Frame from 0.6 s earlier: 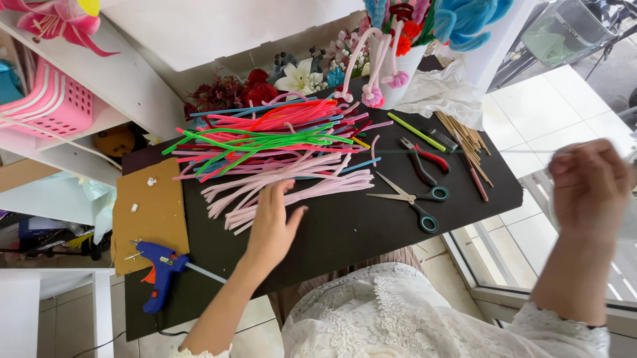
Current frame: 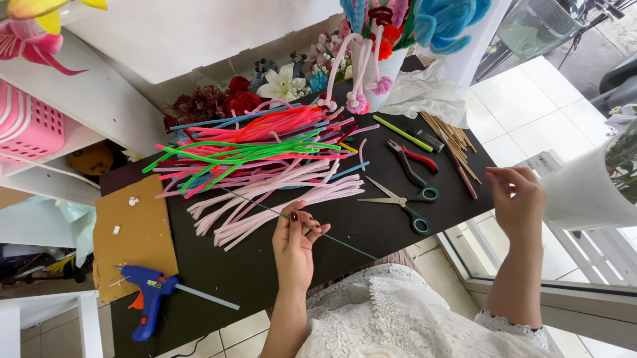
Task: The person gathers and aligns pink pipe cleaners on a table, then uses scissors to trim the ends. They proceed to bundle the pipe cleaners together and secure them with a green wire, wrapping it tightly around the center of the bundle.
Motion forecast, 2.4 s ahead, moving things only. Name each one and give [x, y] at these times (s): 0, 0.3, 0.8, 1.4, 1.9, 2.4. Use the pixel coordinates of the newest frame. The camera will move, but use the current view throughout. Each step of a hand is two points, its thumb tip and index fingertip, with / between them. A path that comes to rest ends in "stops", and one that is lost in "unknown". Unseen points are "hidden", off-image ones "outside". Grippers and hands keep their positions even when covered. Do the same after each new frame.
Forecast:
thin green floral wire: [302, 224] [313, 222] [315, 218] [284, 214] stops
wooden skewer: hidden [465, 162] [504, 153] [317, 214] [315, 221] [308, 219]
left hand: [298, 214]/[306, 205] [309, 213]/[320, 202] [317, 211]/[327, 201] [285, 209]/[288, 191] [276, 202]/[276, 186] [269, 195]/[271, 181]
right hand: [486, 174]/[483, 170] [477, 174]/[476, 177] [534, 168]/[537, 167] [363, 233]/[366, 227] [359, 242]/[354, 239] [349, 248]/[343, 242]

